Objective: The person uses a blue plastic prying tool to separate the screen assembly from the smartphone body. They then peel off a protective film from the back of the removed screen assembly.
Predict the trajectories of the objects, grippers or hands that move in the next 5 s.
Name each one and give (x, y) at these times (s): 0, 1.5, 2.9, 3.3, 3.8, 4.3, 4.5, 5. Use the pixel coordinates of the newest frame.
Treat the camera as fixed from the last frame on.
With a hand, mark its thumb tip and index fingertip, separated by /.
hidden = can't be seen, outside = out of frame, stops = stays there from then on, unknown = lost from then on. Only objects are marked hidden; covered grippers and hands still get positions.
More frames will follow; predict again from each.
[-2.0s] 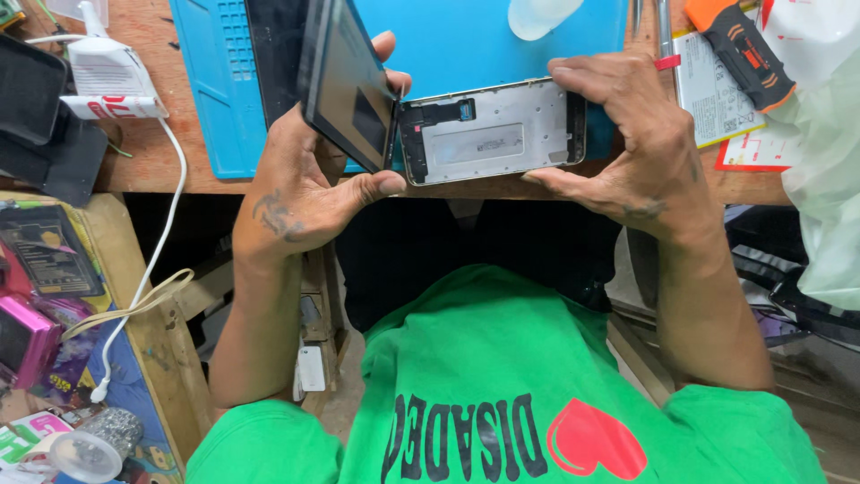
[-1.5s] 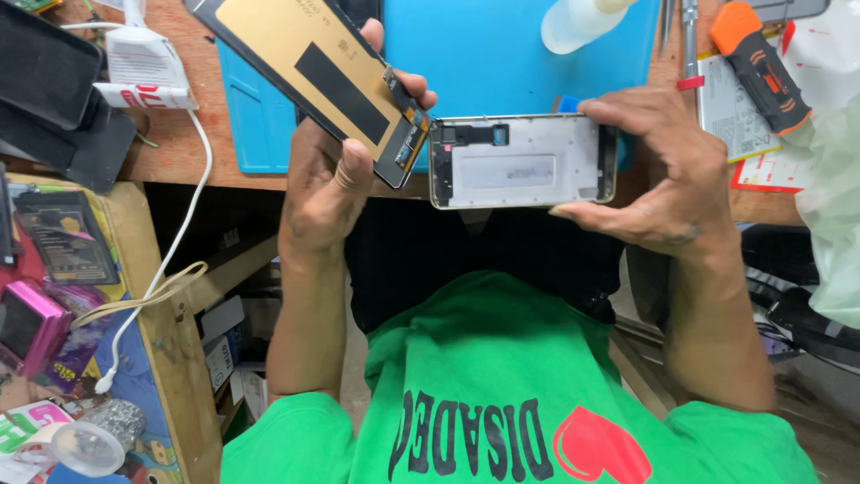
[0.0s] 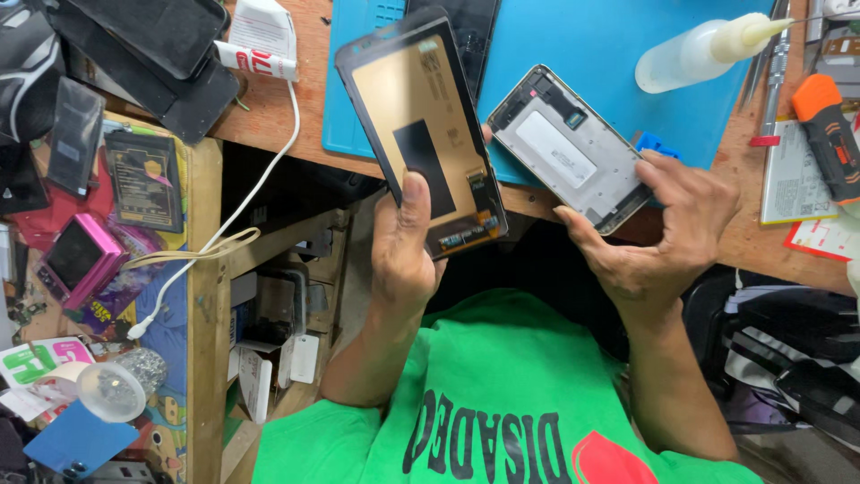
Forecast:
phone screen assembly with gold backing: (423, 134) (472, 250) (494, 296) (475, 286) (470, 287) (460, 278) stops
silver phone body frame: (571, 149) (553, 174) stops
left hand: (407, 184)/(457, 142) (476, 289)/(499, 273) (501, 334)/(508, 322) (480, 320)/(498, 307) (472, 319)/(495, 307) (467, 315)/(486, 302) (471, 315)/(484, 306) (471, 313)/(480, 297)
right hand: (564, 209)/(643, 168) (554, 284)/(550, 277) (538, 316)/(544, 317) (542, 307)/(547, 308) (534, 321)/(533, 315) (532, 347)/(531, 333) (527, 336)/(531, 329) (538, 327)/(543, 328)

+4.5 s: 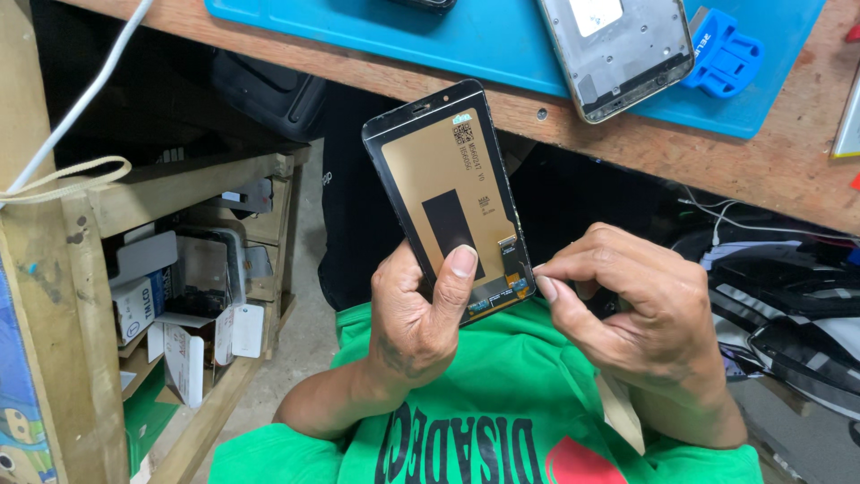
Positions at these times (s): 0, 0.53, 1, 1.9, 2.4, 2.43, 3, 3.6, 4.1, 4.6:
phone screen assembly with gold backing: (450, 200) (442, 197) (434, 192) (444, 199) (449, 193) (448, 194) (406, 179) (400, 177) (410, 183) (429, 181)
left hand: (466, 251)/(481, 241) (467, 248)/(476, 228) (457, 243)/(470, 224) (476, 253)/(480, 234) (475, 240)/(479, 224) (475, 240)/(478, 223) (439, 225)/(448, 205) (425, 232)/(439, 208) (445, 247)/(448, 225) (459, 240)/(464, 224)
right hand: (542, 280)/(549, 269) (555, 267)/(565, 267) (595, 288)/(601, 287) (532, 271)/(537, 265) (520, 268)/(533, 260) (520, 269)/(533, 260) (558, 270)/(560, 269) (528, 242)/(522, 232) (516, 256)/(515, 245) (518, 252)/(525, 243)

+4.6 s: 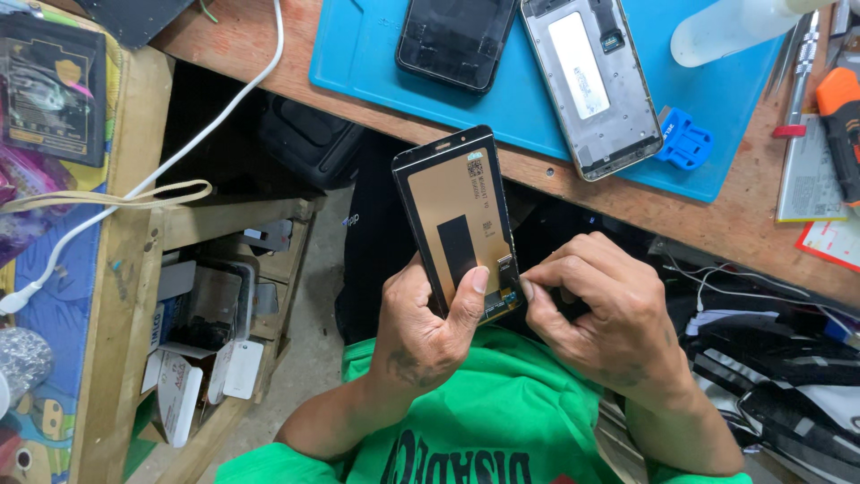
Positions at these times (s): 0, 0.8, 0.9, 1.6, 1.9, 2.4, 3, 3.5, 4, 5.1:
phone screen assembly with gold backing: (458, 225) (468, 227) (464, 225) (447, 220) (438, 215) (402, 204) (397, 212) (437, 228) (453, 231) (438, 216)
left hand: (481, 272)/(484, 261) (488, 266)/(490, 256) (484, 267)/(486, 253) (471, 262)/(474, 250) (460, 256)/(465, 240) (427, 240)/(431, 224) (421, 251)/(429, 231) (464, 279)/(463, 263) (476, 282)/(478, 273) (463, 264)/(462, 254)
right hand: (527, 286)/(534, 278) (519, 285)/(531, 287) (519, 288)/(531, 285) (534, 296)/(543, 290) (543, 308)/(551, 304) (584, 338)/(592, 336) (643, 322)/(638, 345) (519, 284)/(515, 271) (520, 283)/(522, 270) (545, 304)/(550, 299)

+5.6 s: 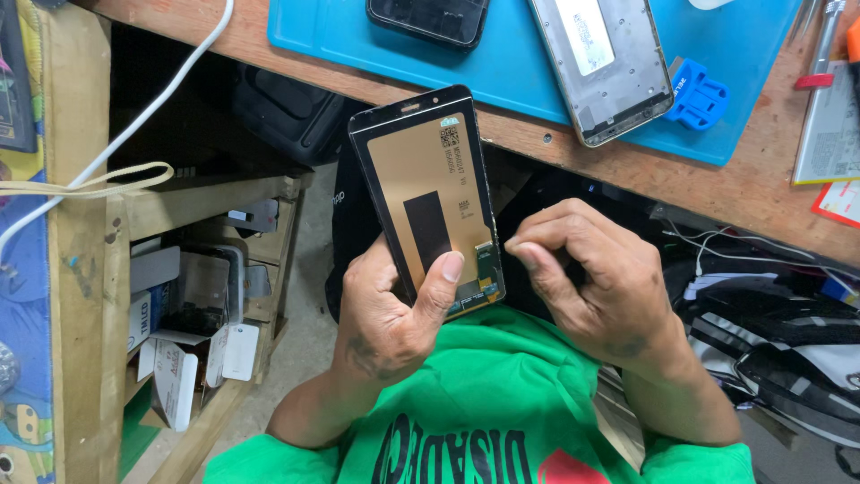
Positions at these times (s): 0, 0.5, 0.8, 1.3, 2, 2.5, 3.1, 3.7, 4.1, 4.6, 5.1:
phone screen assembly with gold backing: (427, 203) (439, 202) (447, 207) (460, 205) (420, 188) (442, 208) (467, 215) (473, 214) (445, 201) (450, 205) (480, 215)
left hand: (454, 259)/(456, 241) (468, 261)/(466, 249) (471, 263)/(471, 247) (480, 261)/(483, 246) (446, 241)/(453, 219) (466, 263)/(469, 247) (481, 271)/(483, 250) (487, 267)/(486, 244) (466, 256)/(470, 235) (471, 263)/(475, 242) (488, 269)/(490, 244)
right hand: (525, 247)/(528, 248) (513, 252)/(515, 240) (517, 257)/(523, 246) (525, 259)/(534, 251) (591, 304)/(593, 306) (524, 254)/(520, 239) (526, 258)/(532, 251) (529, 256)/(537, 249) (534, 253)/(541, 249) (522, 249)/(524, 239) (530, 258)/(538, 252)

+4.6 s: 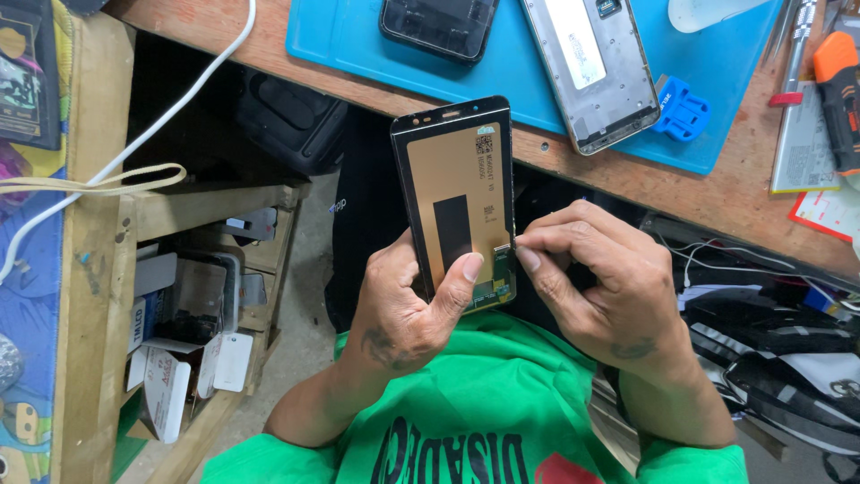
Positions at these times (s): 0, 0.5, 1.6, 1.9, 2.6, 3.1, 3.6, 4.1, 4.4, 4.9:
phone screen assembly with gold backing: (456, 206) (485, 216) (452, 203) (450, 206) (482, 218) (482, 213) (457, 203) (457, 212) (469, 214) (490, 222)
left hand: (475, 262)/(479, 242) (492, 267)/(494, 244) (466, 257)/(482, 235) (468, 262)/(478, 238) (489, 270)/(489, 248) (487, 265)/(488, 243) (470, 256)/(479, 236) (474, 268)/(482, 245) (482, 271)/(484, 250) (490, 275)/(489, 254)
right hand: (525, 249)/(527, 239) (532, 258)/(540, 252) (572, 245)/(574, 270) (531, 253)/(528, 236) (527, 255)/(540, 246) (542, 265)/(548, 259) (591, 286)/(594, 294) (531, 255)/(528, 243) (528, 248)/(532, 239) (538, 258)/(543, 251)

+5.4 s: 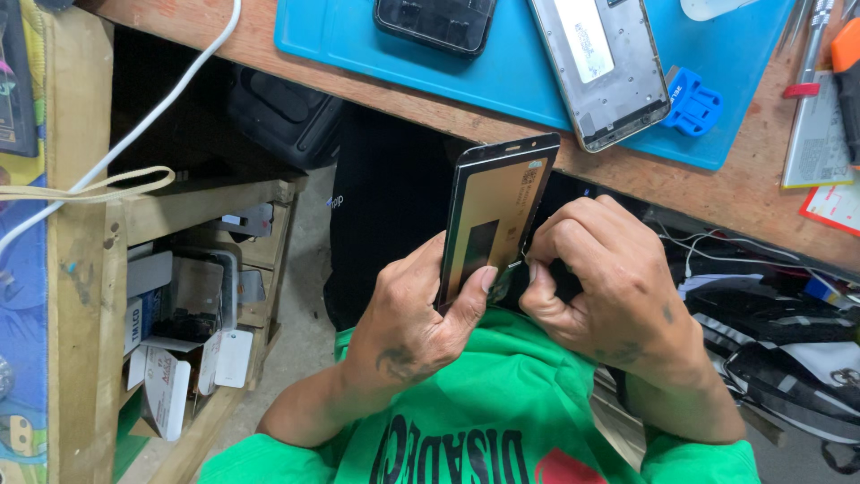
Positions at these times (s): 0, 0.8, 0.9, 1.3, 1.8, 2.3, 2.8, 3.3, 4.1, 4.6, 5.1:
phone screen assembly with gold backing: (494, 223) (459, 197) (443, 191) (449, 206) (469, 216) (480, 212) (451, 208) (461, 216) (502, 233) (505, 231) (451, 202)
left hand: (491, 273)/(487, 256) (467, 249)/(467, 233) (459, 242)/(459, 220) (462, 257)/(475, 233) (479, 269)/(482, 251) (486, 262)/(485, 241) (462, 257)/(476, 238) (476, 270)/(482, 246) (497, 282)/(493, 264) (494, 277)/(489, 257) (461, 254)/(464, 236)
right hand: (541, 265)/(548, 257) (541, 305)/(548, 298) (549, 320)/(558, 309) (564, 239)/(563, 261) (527, 245)/(529, 232) (536, 248)/(544, 238) (566, 230)/(567, 255) (527, 243)/(529, 232) (543, 257)/(551, 253) (543, 274)/(551, 265) (546, 319)/(553, 307)

